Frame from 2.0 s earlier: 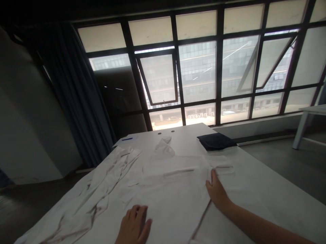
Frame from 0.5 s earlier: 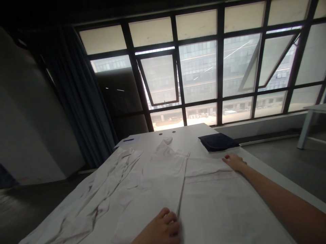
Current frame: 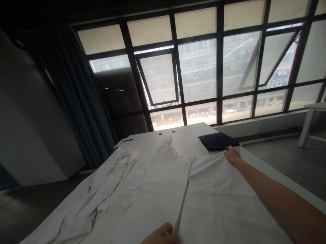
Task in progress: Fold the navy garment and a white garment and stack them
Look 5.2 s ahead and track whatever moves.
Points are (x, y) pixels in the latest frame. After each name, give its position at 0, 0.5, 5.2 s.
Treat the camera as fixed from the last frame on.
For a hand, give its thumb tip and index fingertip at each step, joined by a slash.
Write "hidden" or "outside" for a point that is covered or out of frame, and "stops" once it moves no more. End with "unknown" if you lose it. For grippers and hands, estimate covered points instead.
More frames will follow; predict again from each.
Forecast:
right hand: (225, 152)/(225, 151) (215, 160)/(214, 157) outside

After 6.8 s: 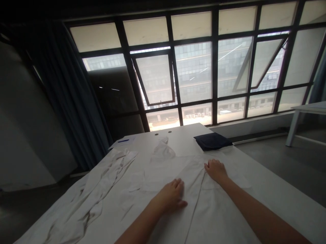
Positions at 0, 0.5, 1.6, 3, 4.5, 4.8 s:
left hand: (187, 207)/(186, 185) (193, 200)/(193, 179) (199, 201)/(201, 199) (178, 224)/(179, 196) (176, 203)/(174, 181) (164, 201)/(164, 183)
right hand: (207, 165)/(210, 167) (205, 164)/(210, 163) (209, 161)/(208, 159) (199, 165)/(197, 159) (202, 161)/(201, 158) (195, 166)/(198, 159)

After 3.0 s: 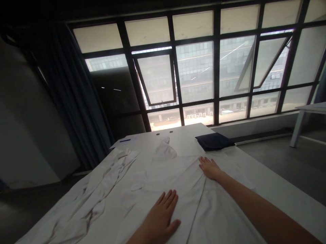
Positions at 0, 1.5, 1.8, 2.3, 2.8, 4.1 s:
white shirt: (182, 192) (182, 194) (183, 192) (183, 201) stops
left hand: (179, 224)/(181, 196) (177, 203)/(175, 181) (166, 201)/(166, 183) (157, 242)/(158, 204) outside/(197, 205) (174, 185)/(167, 174)
right hand: (201, 165)/(199, 159) (204, 161)/(202, 158) (197, 166)/(199, 159) (205, 173)/(202, 167) (201, 196)/(198, 181) (201, 175)/(202, 167)

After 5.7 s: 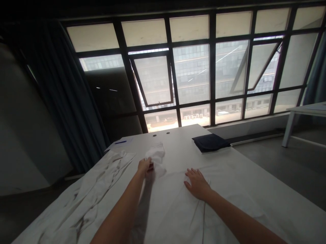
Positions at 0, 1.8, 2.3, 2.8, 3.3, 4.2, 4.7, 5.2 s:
right hand: (186, 182)/(185, 174) (192, 165)/(190, 169) (159, 171)/(161, 172) (161, 170)/(162, 169) (160, 170)/(160, 170) (161, 170)/(163, 168) (189, 186)/(188, 182) (206, 194)/(203, 181)

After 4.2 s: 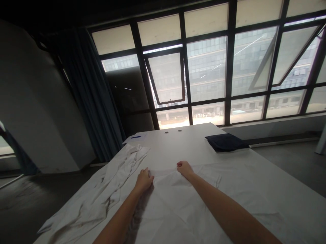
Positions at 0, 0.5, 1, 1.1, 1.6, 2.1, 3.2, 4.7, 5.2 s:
white shirt: (192, 204) (190, 202) (191, 199) (191, 197) (190, 191) (190, 192) (192, 192) (195, 200) (192, 201)
left hand: (152, 176)/(149, 168) (157, 222)/(155, 200) (158, 219)/(156, 196) (158, 211)/(155, 191) (173, 201)/(171, 181) (198, 215)/(195, 184) (201, 225)/(195, 189) (183, 227)/(188, 216) (147, 180)/(152, 174)
right hand: (175, 165)/(176, 163) (204, 183)/(203, 179) (221, 192)/(218, 179) (216, 186)/(214, 174) (209, 177)/(212, 179) (211, 185)/(211, 183) (229, 209)/(224, 208) unknown

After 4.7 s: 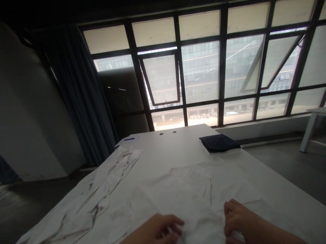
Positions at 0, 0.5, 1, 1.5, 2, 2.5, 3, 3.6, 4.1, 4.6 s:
left hand: (174, 232)/(180, 221) (139, 184)/(144, 178) (138, 182)/(137, 183) (138, 181)/(138, 182) (151, 172)/(151, 172) (154, 172)/(151, 176) (159, 170)/(159, 170) (163, 181)/(164, 171) (156, 178)/(149, 171) (184, 229)/(179, 201)

